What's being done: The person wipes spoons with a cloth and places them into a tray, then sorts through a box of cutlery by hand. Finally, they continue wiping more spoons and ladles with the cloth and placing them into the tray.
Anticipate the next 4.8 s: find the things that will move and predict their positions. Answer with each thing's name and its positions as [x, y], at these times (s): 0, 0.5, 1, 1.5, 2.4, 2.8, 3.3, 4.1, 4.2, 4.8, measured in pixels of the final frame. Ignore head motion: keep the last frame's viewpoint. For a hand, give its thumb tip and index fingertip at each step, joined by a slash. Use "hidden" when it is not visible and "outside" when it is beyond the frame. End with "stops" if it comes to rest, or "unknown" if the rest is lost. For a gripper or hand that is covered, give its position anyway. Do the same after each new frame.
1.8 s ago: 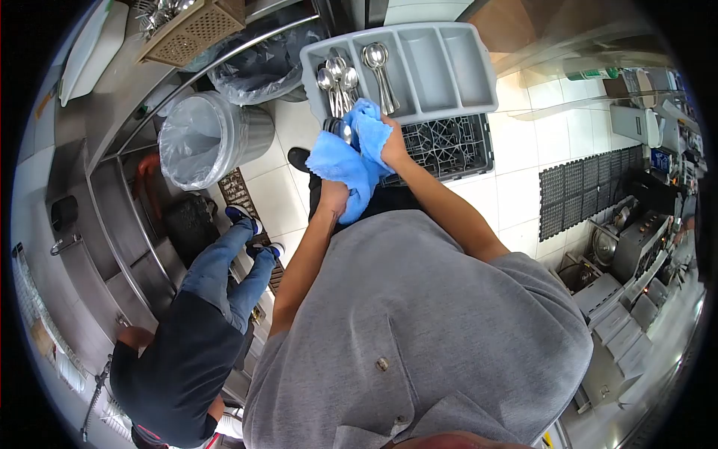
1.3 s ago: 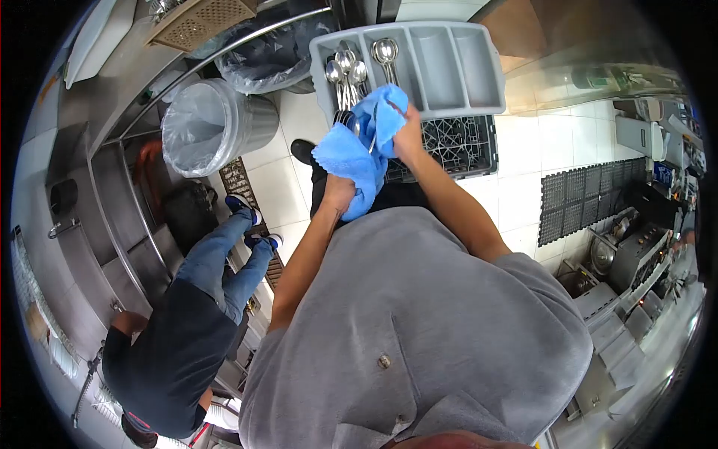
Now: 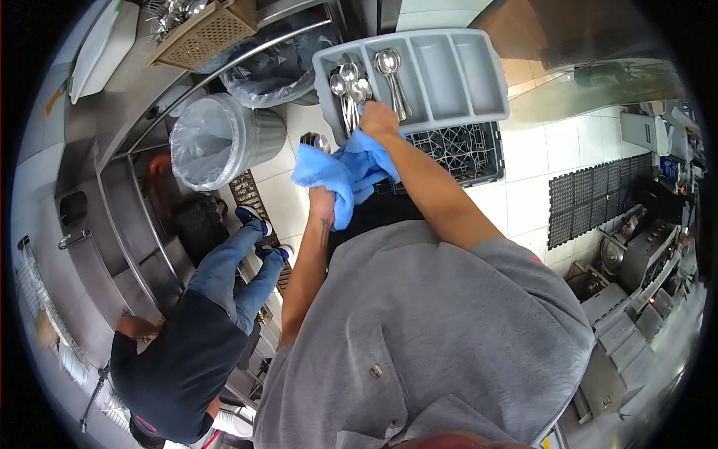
blue cloth: [342, 171] [343, 162] [394, 148] [376, 166] [353, 165] [360, 160] [369, 155] [355, 158] [363, 150] [357, 156]
bunch of metal spoons: [315, 144] [311, 144] [308, 135] [352, 127] [327, 133] [343, 129] [358, 120] [331, 132] [336, 130] [348, 124]
metal spoon: [362, 94] [363, 71] hidden hidden hidden hidden hidden hidden hidden hidden
left hand: [330, 173]/[332, 165] [326, 177]/[329, 170] [311, 181]/[312, 172] [353, 169]/[358, 161] [349, 172]/[344, 160] [346, 162]/[348, 154] [364, 155]/[367, 147] [339, 166]/[339, 158] [341, 165]/[341, 157] [360, 168]/[356, 156]
right hand: [365, 119]/[369, 117] [364, 93]/[376, 93] [468, 94]/[455, 102] [408, 129]/[402, 126] [356, 123]/[354, 129] [390, 117]/[381, 122] [391, 113]/[390, 105] [391, 90]/[385, 100] [410, 96]/[389, 103] [374, 123]/[368, 117]

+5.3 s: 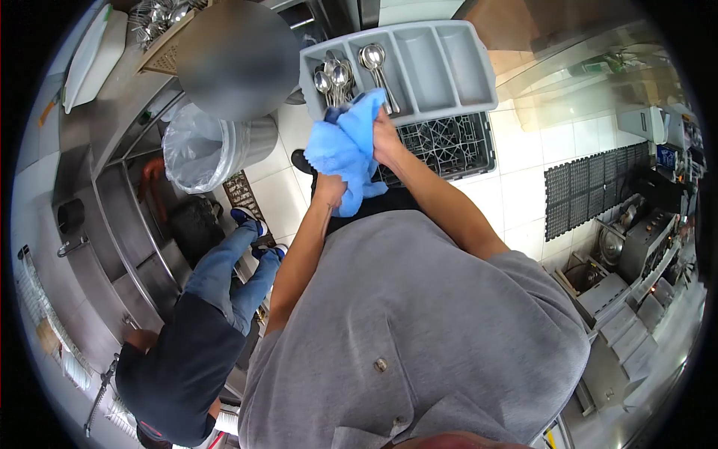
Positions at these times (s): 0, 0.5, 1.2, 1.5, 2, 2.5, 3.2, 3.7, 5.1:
blue cloth: [346, 149] [351, 149] [368, 134] [368, 145] [338, 149] [348, 152] [365, 155] [343, 152] [346, 155]
bunch of metal spoons: [333, 114] [339, 115] [353, 116] [360, 116] [315, 125] [344, 111] [337, 111] [332, 111] [323, 125]
left hand: [349, 167]/[348, 154] [354, 156]/[353, 143] [369, 142]/[369, 133] [364, 153]/[361, 141] [337, 154]/[334, 147] [348, 152]/[347, 140] [367, 162]/[362, 145] [347, 151]/[345, 140] [352, 160]/[350, 150]
right hand: [365, 110]/[362, 105] [364, 118]/[361, 121] [379, 98]/[371, 94] [386, 98]/[380, 94] [343, 92]/[345, 94] [355, 124]/[350, 117] [380, 111]/[376, 105] [350, 121]/[344, 123] [345, 115]/[343, 117]

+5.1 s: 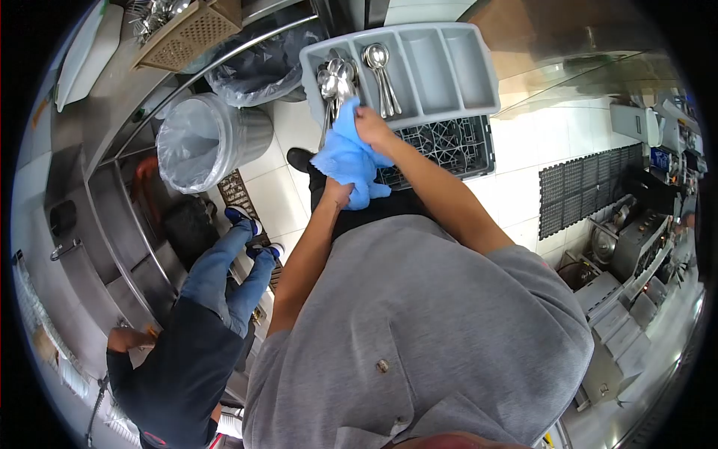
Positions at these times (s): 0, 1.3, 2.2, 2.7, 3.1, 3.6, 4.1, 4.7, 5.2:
blue cloth: [350, 157] [345, 203] [254, 175] [227, 167] [207, 161] [182, 154] [163, 142] [286, 79] [334, 66]
left hand: [356, 162]/[354, 151] [349, 201]/[352, 189] unknown
right hand: [350, 116]/[347, 118] [323, 98]/[333, 105] [332, 121]/[339, 123] [335, 95]/[347, 74] [339, 92]/[351, 79] [313, 58]/[332, 49] [196, 85]/[181, 45] [430, 52]/[433, 38] outside

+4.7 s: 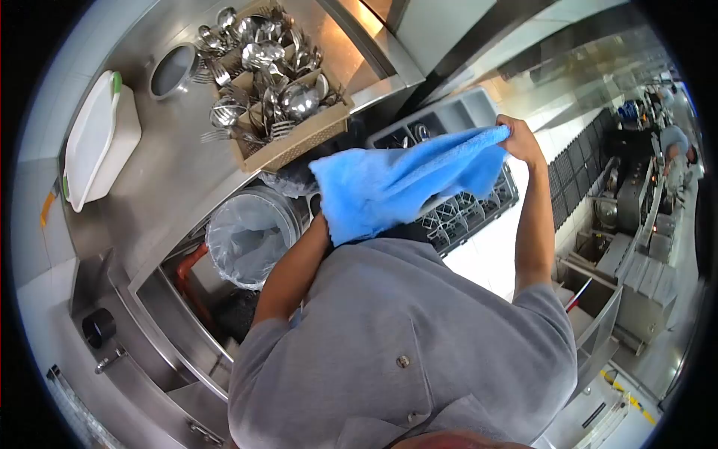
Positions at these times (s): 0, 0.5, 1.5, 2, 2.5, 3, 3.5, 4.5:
blue cloth: [402, 180] [414, 157] stops
bunch of metal spoons: hidden hidden [141, 116] [147, 133] [128, 172] [125, 74] [106, 98] [125, 110]
left hand: [367, 200]/[375, 188] [319, 200]/[326, 203] [146, 107]/[166, 97] [140, 114]/[158, 99] [118, 156]/[131, 144] [111, 67]/[131, 49] [102, 81]/[112, 78] [116, 84]/[126, 94]
right hand: [497, 145]/[494, 132] [384, 81]/[373, 66] [204, 41]/[196, 35] [204, 42]/[204, 28] [222, 17]/[222, 5] [132, 28]/[136, 26] [244, 32]/[250, 27] [235, 28]/[230, 32]

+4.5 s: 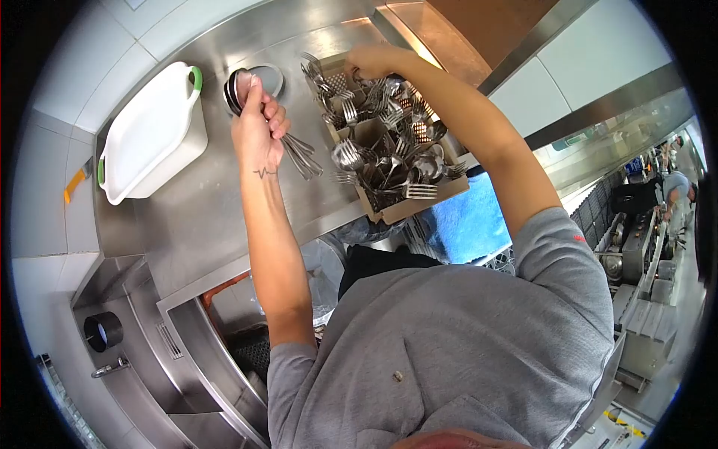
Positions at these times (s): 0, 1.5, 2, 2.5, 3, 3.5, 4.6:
bunch of metal spoons: [260, 114] [343, 94] [351, 119] [302, 124] [250, 179] [307, 140] [353, 139]
left hand: [257, 79]/[267, 96] [355, 54]/[359, 55] [361, 76]/[357, 93] [297, 74]/[314, 64] [227, 139]/[246, 148] [305, 99]/[317, 93] [359, 96]/[368, 91]
right hand: [362, 74]/[354, 76] [431, 106]/[424, 103] [439, 98]/[444, 98] [396, 33]/[385, 42] [346, 154]/[338, 143] [351, 50]/[353, 54] [423, 34]/[416, 38]

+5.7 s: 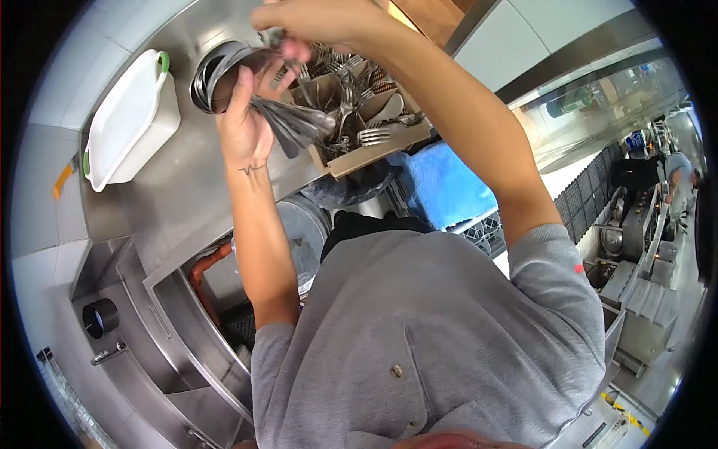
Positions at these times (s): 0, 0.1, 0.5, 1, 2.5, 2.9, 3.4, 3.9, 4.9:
blue cloth: [449, 183] [449, 183] [449, 183] [449, 183] [449, 183] [449, 183] [449, 183] [449, 183] [485, 192]
bunch of metal spoons: [251, 99] [251, 99] [243, 113] [251, 114] [212, 162] [218, 216] [429, 243] [498, 237] [460, 205]
left hand: [241, 68]/[261, 51] [240, 69]/[266, 50] [213, 86]/[253, 61] [224, 79]/[283, 42] [199, 140]/[208, 161] [203, 200]/[218, 218] [440, 233]/[442, 237] [423, 197]/[417, 194] [455, 216]/[463, 213]
right hand: [262, 12]/[278, 29] [237, 21]/[254, 34] [241, 55]/[229, 61] [256, 36]/[265, 41] [409, 91]/[405, 83] [451, 81]/[452, 78] [442, 280]/[435, 261] [493, 250]/[492, 249] [478, 231]/[475, 221]

